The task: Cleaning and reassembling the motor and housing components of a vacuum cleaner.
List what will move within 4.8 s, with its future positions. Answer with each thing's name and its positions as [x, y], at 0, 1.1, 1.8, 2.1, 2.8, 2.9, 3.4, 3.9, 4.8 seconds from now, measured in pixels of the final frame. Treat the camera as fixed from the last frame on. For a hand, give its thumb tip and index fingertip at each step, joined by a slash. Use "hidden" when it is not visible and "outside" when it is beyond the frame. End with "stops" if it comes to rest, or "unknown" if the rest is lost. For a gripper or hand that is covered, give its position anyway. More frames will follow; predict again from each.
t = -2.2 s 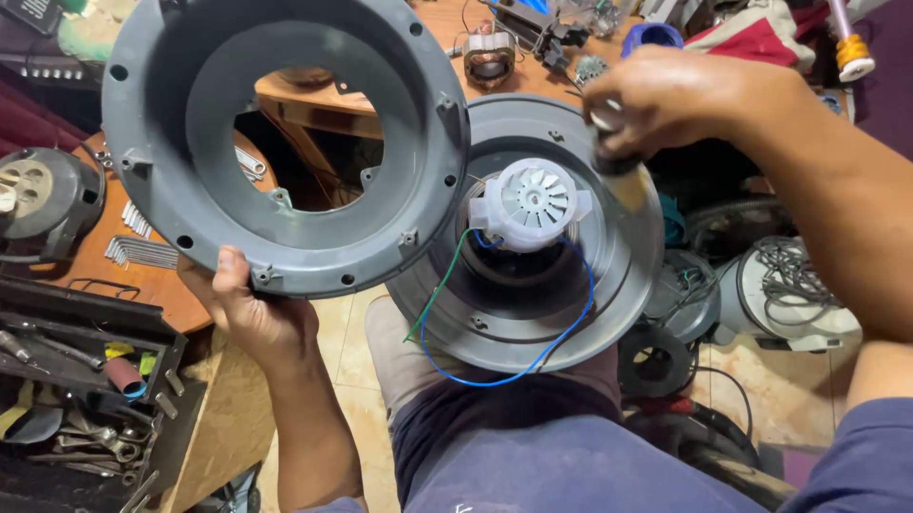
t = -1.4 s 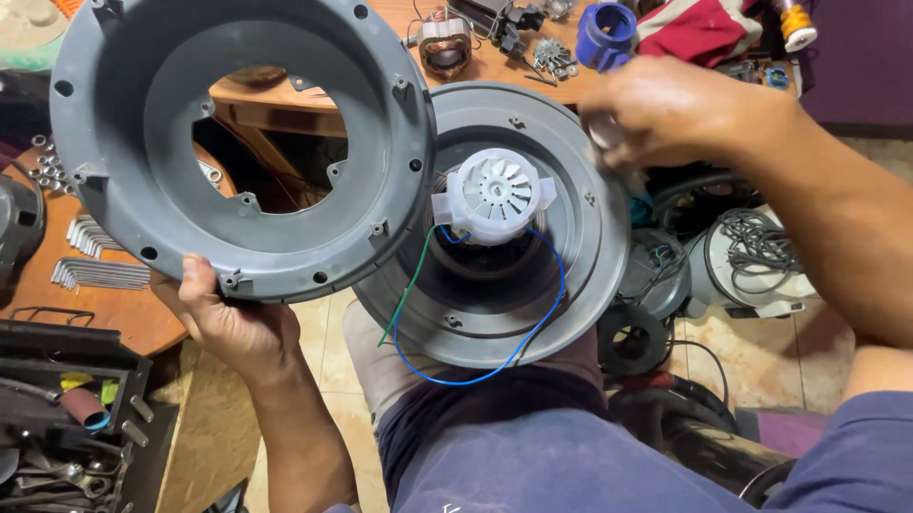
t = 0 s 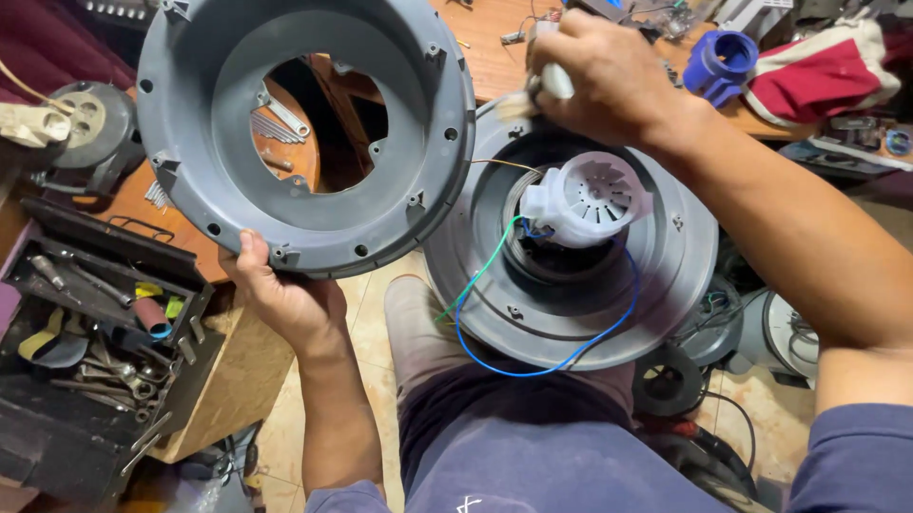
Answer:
gray plastic ring housing: [307, 114] [342, 106] [323, 106] [335, 105] [337, 98] [335, 104] [357, 92] [390, 109] [424, 126]
round dusting brush with white-capped handle: [542, 90] [626, 317] [597, 290] [592, 312] [596, 323] [659, 279] [575, 334] [694, 254] [698, 257]
left hand: [242, 243]/[249, 236] [267, 208]/[269, 180] [243, 212]/[255, 189] [251, 211]/[264, 179] [249, 212]/[262, 179] [251, 216]/[262, 181] [268, 205]/[278, 175] [287, 213]/[308, 182] [306, 215]/[330, 187]
right hand: [538, 100]/[543, 72] [647, 334]/[643, 292] [612, 306]/[591, 279] [619, 323]/[597, 288] [607, 329]/[583, 299] [644, 294]/[622, 267] [587, 348]/[572, 309] [684, 283]/[675, 244] [687, 281]/[688, 234]

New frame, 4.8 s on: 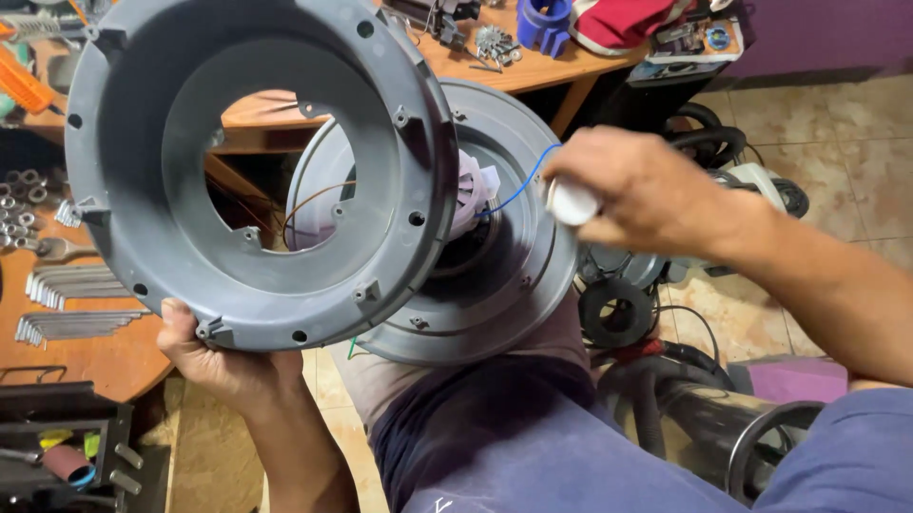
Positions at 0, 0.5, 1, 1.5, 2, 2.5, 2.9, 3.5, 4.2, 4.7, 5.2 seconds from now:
gray plastic ring housing: [262, 167] [271, 161] [280, 174] [256, 168] [239, 170] [243, 188] [201, 197] [153, 239] [107, 271] [146, 253] [166, 254]
round dusting brush with white-capped handle: [569, 201] [570, 131] [571, 122] [575, 128] [560, 118] [453, 94] [402, 94] [366, 93] [318, 192] [354, 203] [364, 250]
left hand: [166, 308]/[185, 267] [174, 302]/[192, 249] [176, 304]/[190, 247] [155, 308]/[169, 254] [135, 308]/[151, 267] [147, 320]/[163, 265] [122, 347]/[136, 304] [102, 406]/[98, 375] [79, 444]/[82, 403] [101, 419]/[110, 387] [112, 413]/[121, 374]
right hand: [570, 226]/[552, 183] [571, 171]/[567, 125] [558, 157]/[565, 112] [562, 134]/[565, 90] [556, 125]/[549, 83] [449, 117]/[434, 76] [419, 124]/[398, 78] [353, 111]/[348, 73] [364, 241]/[340, 213] [399, 233]/[378, 204] [397, 260]/[372, 229]

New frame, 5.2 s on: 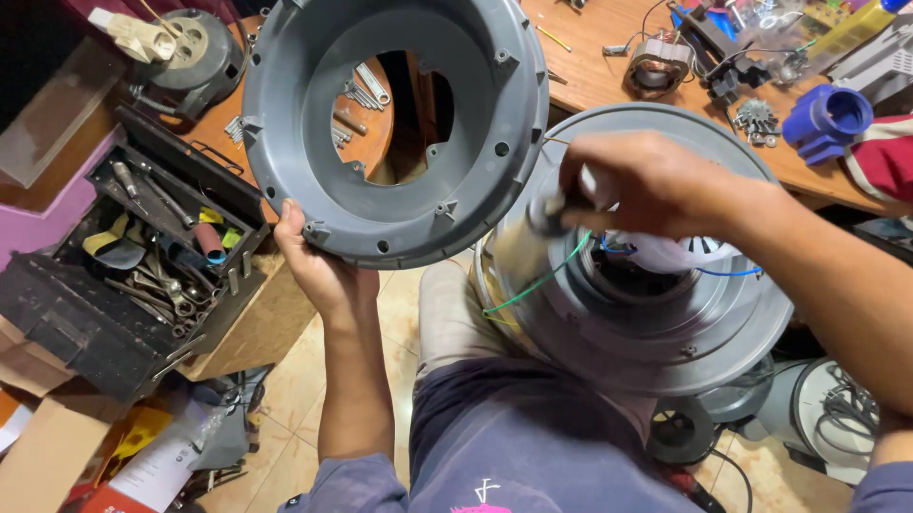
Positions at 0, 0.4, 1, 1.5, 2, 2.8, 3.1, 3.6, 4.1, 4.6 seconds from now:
gray plastic ring housing: [394, 114] [390, 113] [371, 103] [385, 106] [389, 107] [407, 83] [409, 81] [422, 85] [443, 75] [477, 76]
round dusting brush with white-capped handle: [555, 212] [552, 207] [548, 263] [544, 212] [585, 110] [553, 233] [557, 236] [663, 289] [649, 303] [678, 341]
left hand: [283, 207]/[304, 182] [278, 203]/[295, 181] [258, 197]/[277, 168] [272, 202]/[289, 177] [275, 198]/[290, 170] [283, 172]/[307, 150] [282, 164]/[307, 150] [299, 167]/[315, 159] [316, 153]/[342, 131] [344, 149]/[372, 126]
right hand: [575, 238]/[575, 200] [571, 202]/[573, 170] [570, 279]/[570, 243] [570, 237]/[571, 197] [602, 102]/[629, 71] [572, 278]/[574, 242] [573, 278]/[570, 241] [662, 297]/[663, 264] [640, 318]/[636, 283] [680, 355]/[696, 318]

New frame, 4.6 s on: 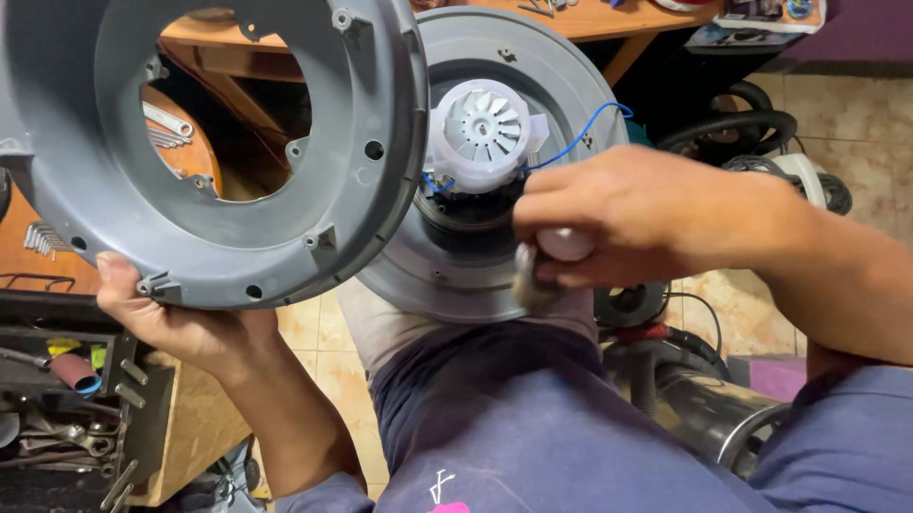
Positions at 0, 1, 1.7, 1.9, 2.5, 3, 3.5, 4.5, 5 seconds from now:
gray plastic ring housing: [208, 107] [234, 94] [234, 76] [236, 80] [251, 79] [291, 103] [224, 126] [148, 118] [152, 78]
round dusting brush with white-capped handle: [546, 262] [597, 163] [614, 160] [606, 186] [601, 176] [610, 151] [615, 144] stops
left hand: [102, 264]/[126, 220] [129, 250]/[145, 202] [143, 237]/[160, 186] [142, 237]/[155, 190] [150, 228]/[178, 181] [185, 240]/[210, 198] [185, 253]/[214, 209] [157, 251]/[159, 220] [157, 224]/[164, 189]
right hand: [554, 274]/[551, 231] [591, 229]/[569, 174] [591, 235]/[578, 173] [593, 239]/[575, 179] [589, 213]/[578, 158] [581, 189]/[589, 137] [586, 191]/[587, 136] [595, 198]/[593, 144] [594, 191]/[587, 136]

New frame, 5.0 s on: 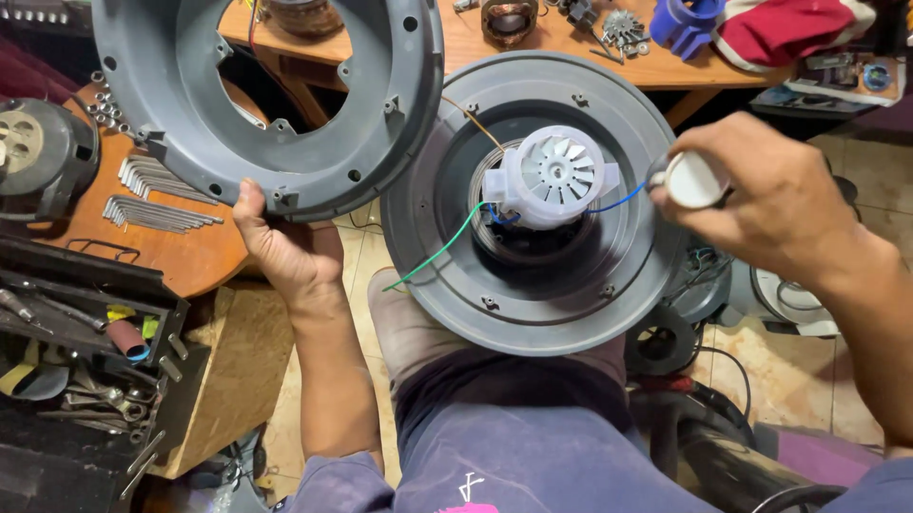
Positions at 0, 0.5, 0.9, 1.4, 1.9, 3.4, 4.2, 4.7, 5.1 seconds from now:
gray plastic ring housing: [268, 57] [281, 60] [252, 75] [274, 87] [275, 92] [254, 101] [278, 83] [323, 84] [331, 85]
round dusting brush with white-capped handle: [685, 184] [663, 124] [698, 125] [658, 41] [652, 98] [667, 82] [679, 83] [536, 39] [528, 90]
left hand: [244, 186]/[253, 156] [241, 192]/[251, 159] [216, 212]/[230, 177] [228, 217]/[238, 183] [228, 229]/[237, 185] [208, 230]/[221, 197] [222, 219]/[233, 183] [255, 222]/[271, 190] [256, 223]/[273, 195]
right hand: [656, 224]/[659, 171] [633, 144]/[655, 96] [682, 119]/[701, 68] [658, 53]/[691, 11] [663, 115]/[670, 67] [673, 98]/[687, 54] [665, 109]/[683, 61] [533, 56]/[543, 21] [510, 105]/[506, 55]

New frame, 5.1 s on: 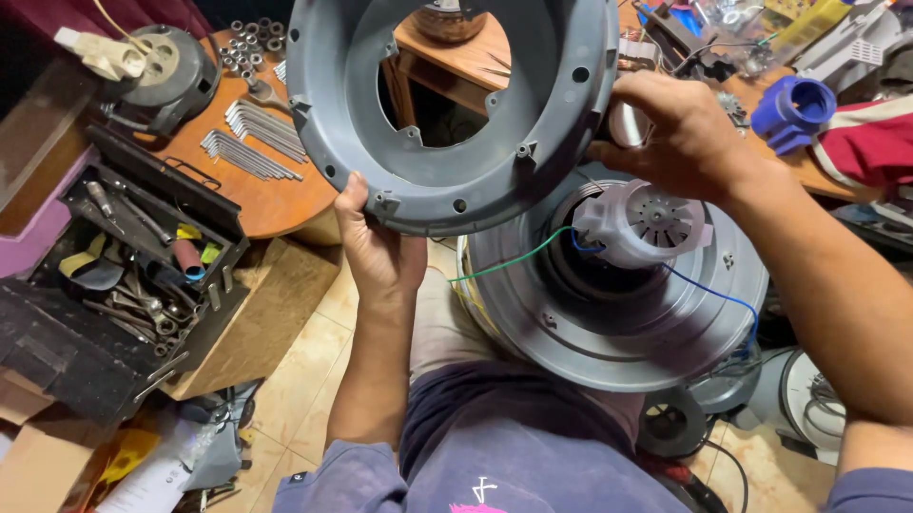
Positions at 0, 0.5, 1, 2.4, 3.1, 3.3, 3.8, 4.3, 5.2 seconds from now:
gray plastic ring housing: [452, 74] [470, 68] [437, 56] [417, 87] [423, 84] [434, 79] [438, 62] [466, 59] [449, 54]
round dusting brush with white-capped handle: [625, 124] [651, 98] [568, 160] [513, 250] [629, 311] [558, 301] [726, 289] [686, 319] [845, 153]
left hand: [348, 177]/[369, 157] [347, 173]/[367, 154] [320, 172]/[336, 160] [303, 165]/[321, 152] [309, 144]/[334, 126] [319, 137]/[347, 118] [318, 141]/[344, 120] [341, 146]/[368, 114] [341, 154]/[364, 122]
right hand: [604, 134]/[615, 87] [604, 118]/[622, 72] [541, 207]/[521, 166] [537, 255]/[525, 214] [637, 333]/[623, 288] [597, 329]/[589, 288] [717, 319]/[698, 255] [722, 331]/[726, 286] [844, 168]/[882, 132]

